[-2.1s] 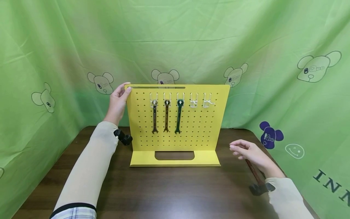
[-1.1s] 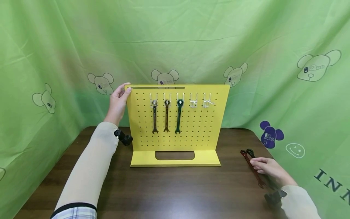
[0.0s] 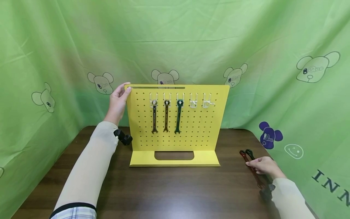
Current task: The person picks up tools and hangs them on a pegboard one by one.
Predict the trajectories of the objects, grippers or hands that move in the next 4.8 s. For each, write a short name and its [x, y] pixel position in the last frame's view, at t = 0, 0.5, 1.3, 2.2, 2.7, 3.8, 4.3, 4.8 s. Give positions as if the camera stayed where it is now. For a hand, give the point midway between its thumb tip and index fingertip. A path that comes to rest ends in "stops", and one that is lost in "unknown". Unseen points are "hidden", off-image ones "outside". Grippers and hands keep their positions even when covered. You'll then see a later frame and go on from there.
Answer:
red combination wrench: [252, 168] [251, 168] [252, 168] [245, 158] [233, 149] [205, 126] [201, 125] [198, 124]
right hand: [257, 166] [258, 166] [257, 165] [250, 156] [238, 143] [211, 121] [207, 120] [205, 120]

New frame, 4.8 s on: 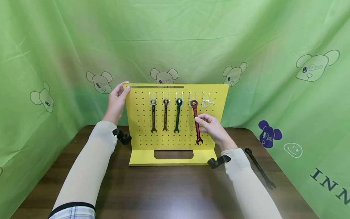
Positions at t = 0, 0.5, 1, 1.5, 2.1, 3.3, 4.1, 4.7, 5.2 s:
red combination wrench: [197, 123] [193, 119] [192, 119] stops
right hand: [205, 119] [202, 117] [202, 117] [207, 120] [214, 127] [261, 154] [264, 161] stops

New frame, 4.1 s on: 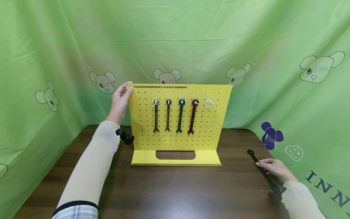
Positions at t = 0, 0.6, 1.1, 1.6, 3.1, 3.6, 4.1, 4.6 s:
black combination wrench: [262, 169] [262, 169] [262, 169] [262, 169] [229, 127] [221, 126] [213, 123] [210, 121]
right hand: [267, 163] [265, 164] [266, 163] [266, 163] [235, 121] [228, 121] [221, 121] [219, 119]

